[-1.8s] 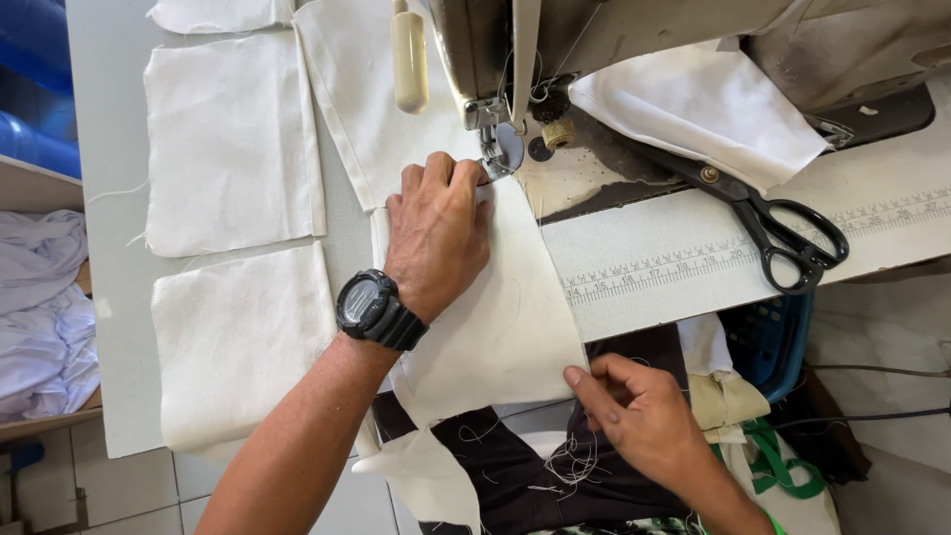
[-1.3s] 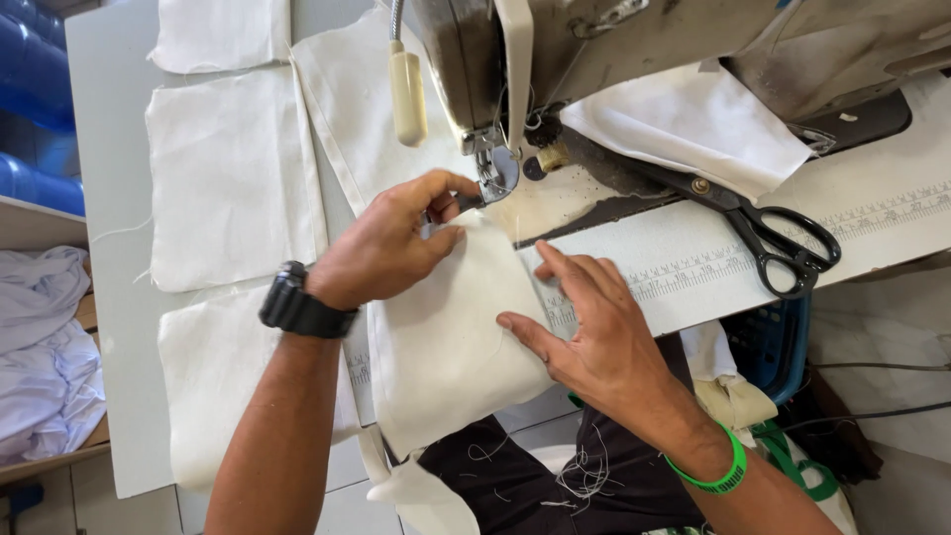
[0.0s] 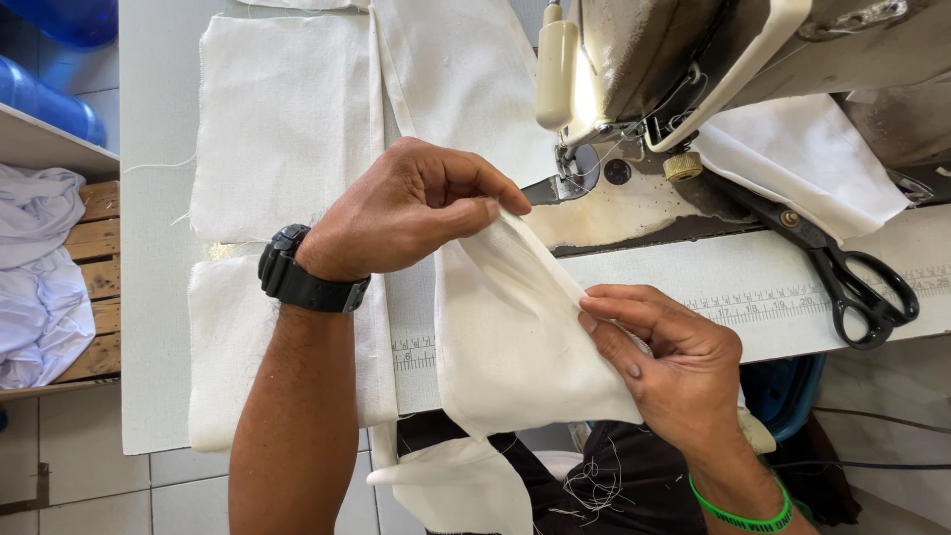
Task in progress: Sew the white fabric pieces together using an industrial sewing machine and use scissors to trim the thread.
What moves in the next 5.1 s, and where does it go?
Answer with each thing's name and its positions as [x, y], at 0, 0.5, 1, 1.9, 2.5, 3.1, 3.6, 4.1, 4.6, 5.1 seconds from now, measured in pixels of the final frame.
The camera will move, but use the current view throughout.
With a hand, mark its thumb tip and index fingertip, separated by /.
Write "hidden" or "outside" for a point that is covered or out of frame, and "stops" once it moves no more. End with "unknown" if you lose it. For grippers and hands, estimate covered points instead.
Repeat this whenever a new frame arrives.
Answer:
white rectangular fabric piece: [520, 330] [505, 324] stops
left hand: [495, 204]/[527, 222] [531, 210]/[534, 199] [530, 214]/[523, 222] [484, 208]/[519, 223] [520, 221]/[510, 221] [519, 214]/[534, 202] [507, 221]/[531, 201] [484, 217]/[518, 241] [529, 217]/[529, 190] [538, 203]/[534, 203]
right hand: [585, 324]/[587, 308] [566, 318]/[598, 289] [569, 322]/[573, 316] [586, 321]/[590, 306] [582, 325]/[591, 310] [577, 338]/[578, 310] [580, 333]/[586, 308] [587, 334]/[594, 317] [569, 330]/[573, 322] [564, 330]/[608, 320]

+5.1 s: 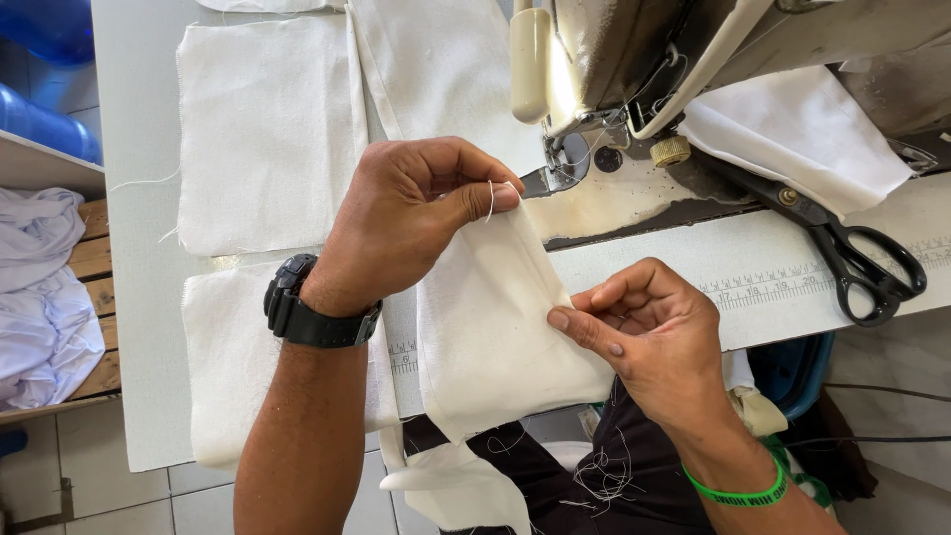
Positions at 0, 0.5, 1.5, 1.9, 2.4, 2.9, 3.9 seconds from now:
white rectangular fabric piece: [495, 320] [499, 320] [507, 328] [508, 328] [507, 330] [510, 329] [516, 329]
left hand: [517, 193]/[514, 193] [521, 188]/[515, 196] [558, 206]/[527, 214] [559, 207]/[526, 215] [560, 210]/[529, 220] [582, 222]/[526, 199] [541, 226]/[558, 224]
right hand: [555, 320]/[599, 308] [556, 322]/[575, 316] [551, 339]/[561, 319] [546, 338]/[559, 320] [563, 329]/[560, 316] stops

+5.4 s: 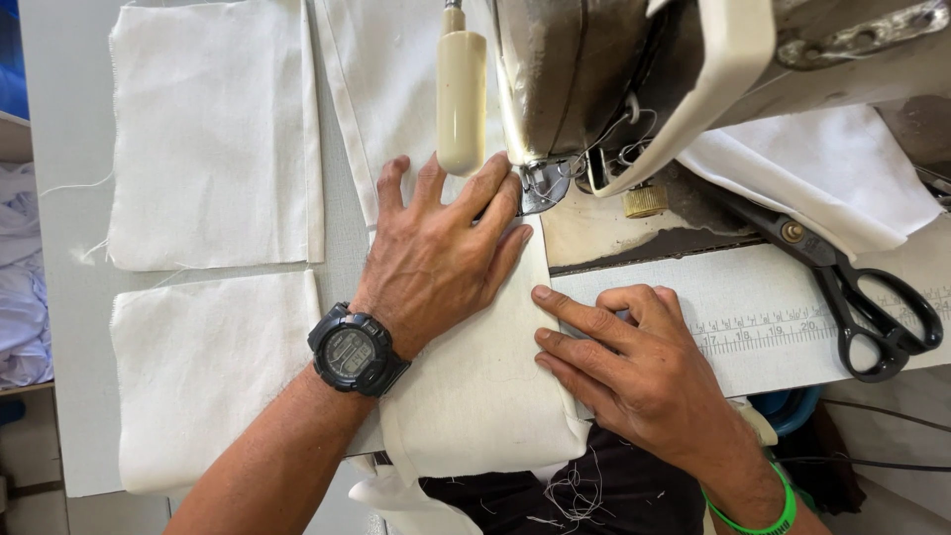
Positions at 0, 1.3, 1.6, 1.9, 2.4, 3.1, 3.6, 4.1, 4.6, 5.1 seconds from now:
white rectangular fabric piece: [473, 345] [474, 352] [473, 353] [473, 350] [479, 341] [477, 332] [474, 330] [472, 334] [475, 319] [481, 332]
left hand: [528, 224]/[513, 174] [519, 282]/[528, 249] [523, 287]/[534, 245] [525, 281]/[536, 243] [531, 261]/[534, 212] [530, 255]/[530, 228] [526, 250]/[527, 230] [530, 271]/[525, 233] [565, 426]/[565, 422] [542, 413]/[550, 399]
right hand: [539, 359]/[540, 339] [540, 353]/[540, 337] [542, 357]/[542, 327] [541, 355]/[546, 305] [539, 331]/[540, 276] [540, 326]/[540, 273] [537, 325]/[537, 272] [584, 363]/[585, 292] [573, 416]/[598, 366] [590, 440]/[589, 430]

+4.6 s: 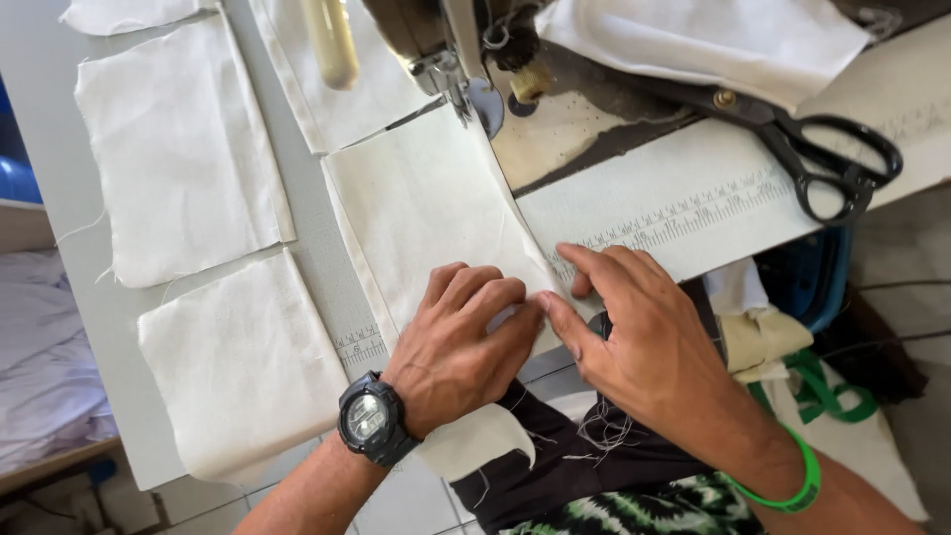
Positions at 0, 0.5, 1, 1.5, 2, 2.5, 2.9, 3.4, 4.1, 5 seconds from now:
white rectangular fabric piece: [434, 238] [440, 246] [444, 247] [448, 248] [450, 243] [443, 243] [439, 251] [435, 249] [445, 253] [427, 196]
left hand: [534, 312]/[534, 309] [511, 304]/[512, 288] [494, 275]/[544, 258] [521, 281]/[525, 290] [537, 280]/[536, 275] [531, 286]/[520, 270] [529, 291]/[522, 268] [528, 291]/[523, 266] [544, 307]/[531, 266] [515, 248]/[511, 215]
right hand: [543, 305]/[556, 256] [564, 324]/[558, 311] [568, 328]/[559, 318] [556, 344]/[565, 335] [570, 315]/[576, 301] [572, 312]/[562, 317] [559, 324]/[550, 305] [567, 327]/[548, 308] [576, 331]/[550, 309] [549, 277]/[529, 253]

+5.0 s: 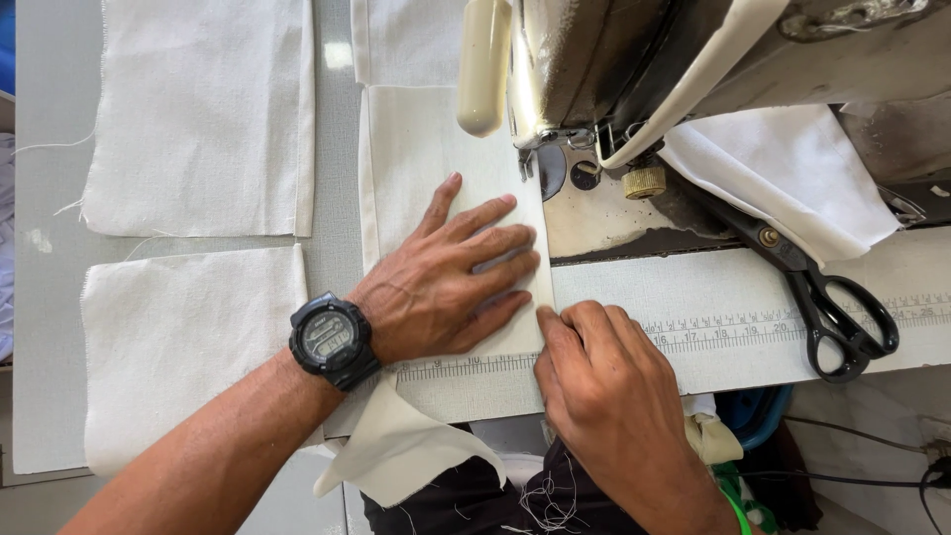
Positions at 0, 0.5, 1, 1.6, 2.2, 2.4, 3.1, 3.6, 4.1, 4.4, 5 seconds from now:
white rectangular fabric piece: [456, 220] [453, 192] [464, 178] [465, 171] [461, 170] [459, 171] [447, 150] [439, 130] [437, 114] [435, 113] [423, 78]
left hand: [528, 298]/[533, 265] [523, 261]/[526, 227] [534, 299]/[544, 281] [516, 329]/[528, 278] [519, 330]/[537, 285] [520, 347]/[540, 286] [512, 349]/[533, 279] [509, 299]/[524, 241] [506, 282]/[524, 225] [502, 276]/[525, 221] [500, 184]/[497, 165]
right hand: [551, 335]/[540, 307] [540, 289]/[535, 266] [555, 278]/[552, 266] [554, 292]/[550, 278] [615, 301]/[561, 272] [603, 292]/[555, 280] [582, 290]/[544, 271] [582, 269]/[541, 233] [574, 243]/[544, 225] [578, 241]/[540, 220] [596, 238]/[562, 195]

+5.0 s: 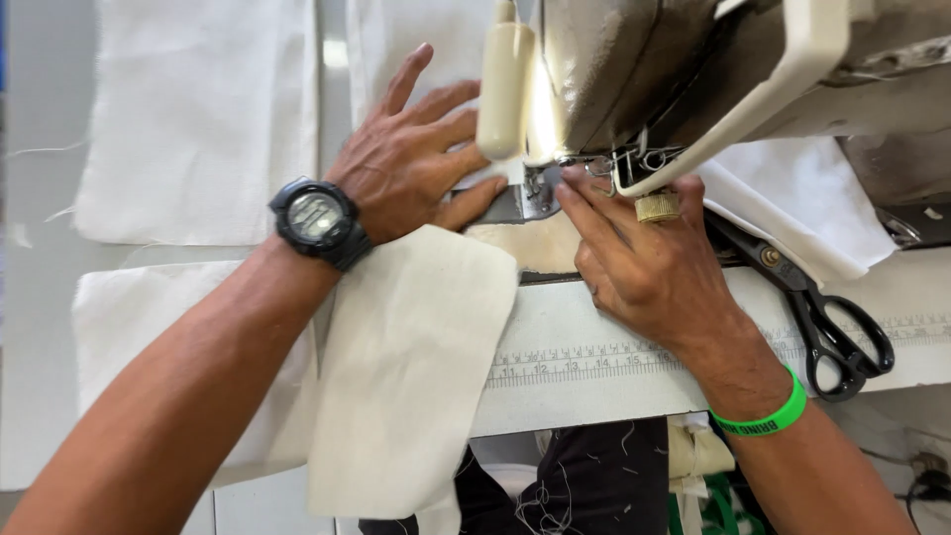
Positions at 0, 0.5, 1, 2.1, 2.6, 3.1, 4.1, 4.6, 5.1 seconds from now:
white rectangular fabric piece: [434, 67] [399, 75] stops
white fabric piece with rounded corners: [409, 369] [408, 337] [439, 354] [330, 381] [499, 386] [456, 333] [474, 368] [465, 345] [478, 346]
left hand: [504, 176]/[502, 157] [362, 263]/[337, 254] [411, 332]/[375, 295] [336, 392]/[362, 372] [431, 377]/[433, 324] [397, 350]/[346, 288] [507, 270]/[507, 275] [463, 237]/[482, 226] [459, 220]/[468, 227]
right hand: [597, 231]/[565, 187] [439, 489]/[443, 443] [485, 423]/[534, 369] [398, 491]/[431, 419] [511, 433]/[470, 396] [519, 412]/[521, 387] [512, 394]/[589, 286] [541, 350]/[558, 311] [557, 351]/[574, 311]

